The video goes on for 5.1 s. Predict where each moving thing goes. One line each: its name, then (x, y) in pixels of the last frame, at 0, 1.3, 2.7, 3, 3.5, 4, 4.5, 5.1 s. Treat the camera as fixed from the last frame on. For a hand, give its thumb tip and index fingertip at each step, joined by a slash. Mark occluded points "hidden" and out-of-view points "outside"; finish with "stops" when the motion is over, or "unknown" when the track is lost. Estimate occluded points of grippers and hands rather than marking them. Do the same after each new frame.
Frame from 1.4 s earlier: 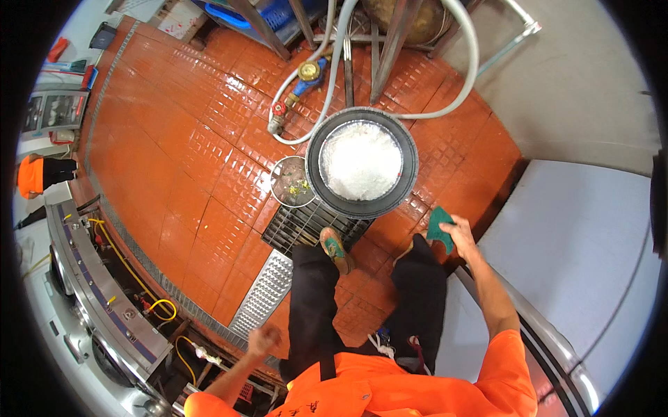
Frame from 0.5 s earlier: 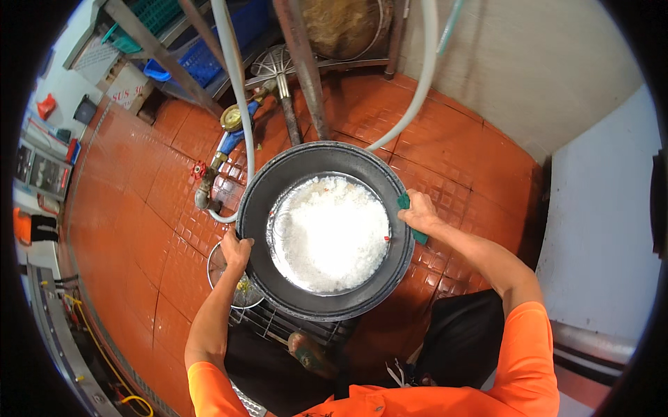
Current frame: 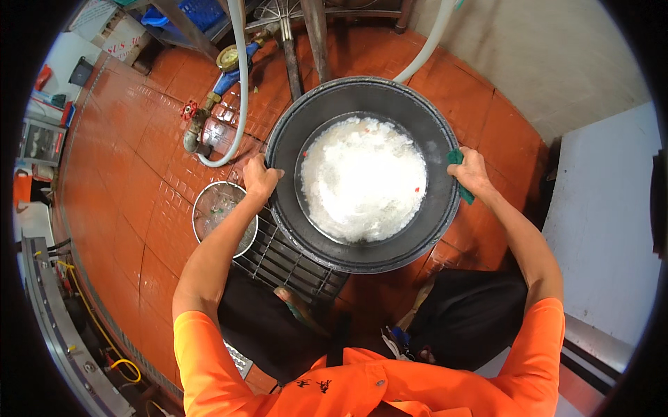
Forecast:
large black pot of rice: (363, 175) (376, 163) (393, 161) (392, 163) (383, 172) (384, 174) stops
left hand: (278, 172)/(269, 165) (381, 230)/(397, 208) (417, 188)/(419, 177) (376, 235)/(395, 226) (368, 215)/(374, 195) (340, 218)/(352, 203) (345, 212)/(347, 198) (316, 196)/(311, 175)

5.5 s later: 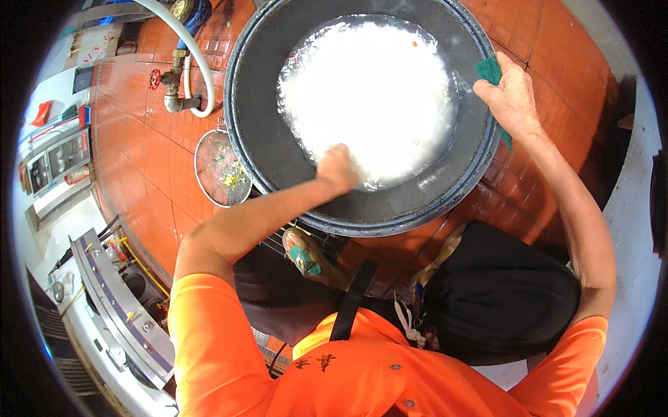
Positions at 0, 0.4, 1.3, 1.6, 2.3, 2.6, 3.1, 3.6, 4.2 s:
left hand: (353, 169)/(342, 154) (324, 116)/(321, 88) (331, 82)/(320, 56) (367, 151)/(361, 129) (327, 142)/(338, 129) (317, 170)/(331, 162) (324, 125)/(319, 99) (365, 166)/(372, 146) (354, 91)/(348, 72)
right hand: (482, 81)/(487, 73) (480, 81)/(487, 74) (477, 80)/(481, 72) (478, 82)/(483, 77) (476, 80)/(474, 64) (477, 79)/(475, 62) (474, 81)/(472, 66) (485, 80)/(478, 51) (496, 82)/(489, 58)

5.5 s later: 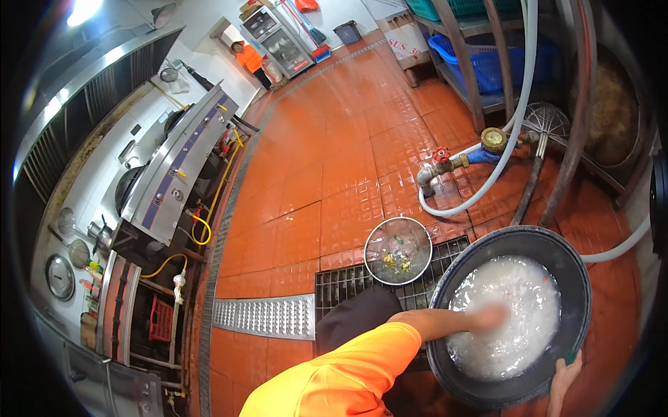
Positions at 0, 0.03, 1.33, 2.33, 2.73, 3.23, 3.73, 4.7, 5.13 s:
green scouring pad: (570, 358) (571, 357) (566, 352) (569, 356) (569, 355) (567, 353) (571, 355) (566, 350) (601, 329)
left hand: (498, 318)/(498, 320) (499, 319)/(498, 321) (471, 305)/(472, 302) (473, 318)/(473, 315) (461, 327)/(464, 323) (470, 326)/(474, 322) (477, 330)/(481, 326) (466, 332)/(471, 327) (467, 354)/(471, 352)
right hand: (561, 363)/(574, 345) (562, 363)/(574, 345) (559, 359)/(569, 340) (562, 359)/(568, 345) (561, 358)/(567, 343) (560, 358)/(567, 349) (564, 358)/(568, 347) (554, 355)/(559, 344) (592, 327)/(600, 325)

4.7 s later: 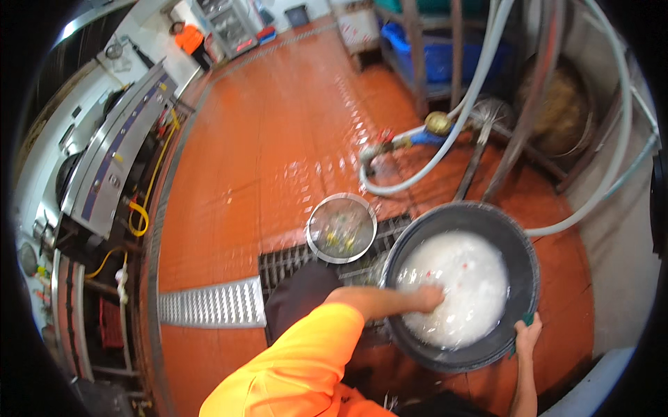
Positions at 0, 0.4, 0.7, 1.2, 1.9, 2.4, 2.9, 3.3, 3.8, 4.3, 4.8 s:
large black pot of rice: (459, 287) (466, 285) (466, 285) (469, 287) (466, 286) (459, 286) (472, 289) (475, 287) (472, 288) (471, 288) (455, 282)
green scouring pad: (527, 320) (560, 300) (489, 293) (545, 302) (537, 299) (531, 300) (543, 303) (545, 302) (544, 303) (542, 304) (539, 188)
left hand: (425, 306)/(429, 301) (428, 328)/(431, 325) (419, 326)/(421, 325) (422, 327)/(430, 326) (428, 301)/(437, 294) (429, 309)/(434, 304) (433, 297)/(435, 291) (432, 297)/(436, 292) (427, 302)/(432, 298) (441, 292)/(443, 285) (428, 296)/(433, 287)
right hand: (516, 324)/(520, 314) (552, 299)/(559, 297) (491, 295)/(496, 288) (547, 302)/(553, 301) (537, 303)/(545, 298) (536, 303)/(544, 296) (538, 304)/(544, 297) (541, 303)/(548, 298) (540, 303)/(546, 297) (539, 303)/(546, 297) (511, 180)/(514, 144)

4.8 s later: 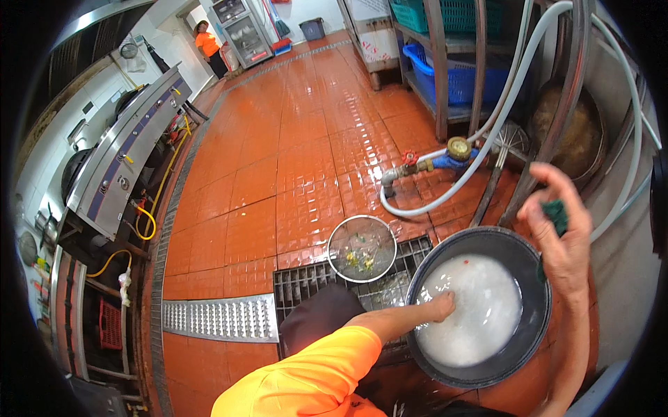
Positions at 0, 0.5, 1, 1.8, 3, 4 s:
green scouring pad: (554, 219) (545, 292) (543, 316) (534, 323) stops
left hand: (432, 316)/(437, 308) (427, 320)/(432, 314) (430, 336)/(435, 331) (463, 315)/(476, 301) (487, 320)/(492, 311) (484, 316)/(492, 309)
right hand: (530, 213)/(534, 178) (541, 292)/(544, 283) (542, 315)/(546, 318) (533, 322)/(539, 321) stops

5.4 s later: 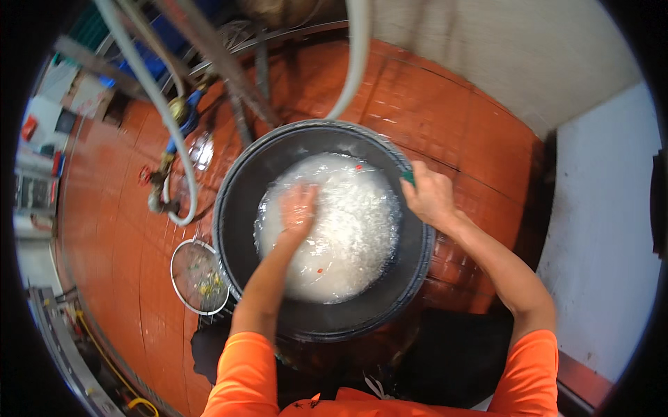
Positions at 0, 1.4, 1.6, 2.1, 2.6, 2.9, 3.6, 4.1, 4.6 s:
large black pot of rice: (325, 229) (321, 232) (320, 233) (323, 232) (323, 233) (322, 234) (328, 227) (338, 220) (310, 249)
green scouring pad: (408, 178) (419, 178) (418, 178) (416, 177) (411, 179) (410, 177) (421, 172) (430, 171) (424, 187)
round wire mesh strainer: (200, 276) (200, 276) (200, 276) (200, 276) (200, 276) (200, 276) (203, 272) (209, 281) (199, 293)
left hand: (312, 208)/(315, 192) (332, 252)/(335, 225) (302, 264)/(299, 236) (344, 248)/(351, 224) (366, 209)/(363, 188) (357, 276)/(363, 264) (189, 292)/(177, 292) (190, 309)/(185, 308) (245, 280)/(240, 274)
right hand: (404, 182)/(415, 174) (413, 177)/(415, 166) (412, 176)/(415, 167) (410, 176)/(418, 168) (405, 178)/(416, 174) (406, 177)/(417, 173) (414, 176)/(423, 160) (417, 180)/(423, 161) (421, 198)/(425, 183)

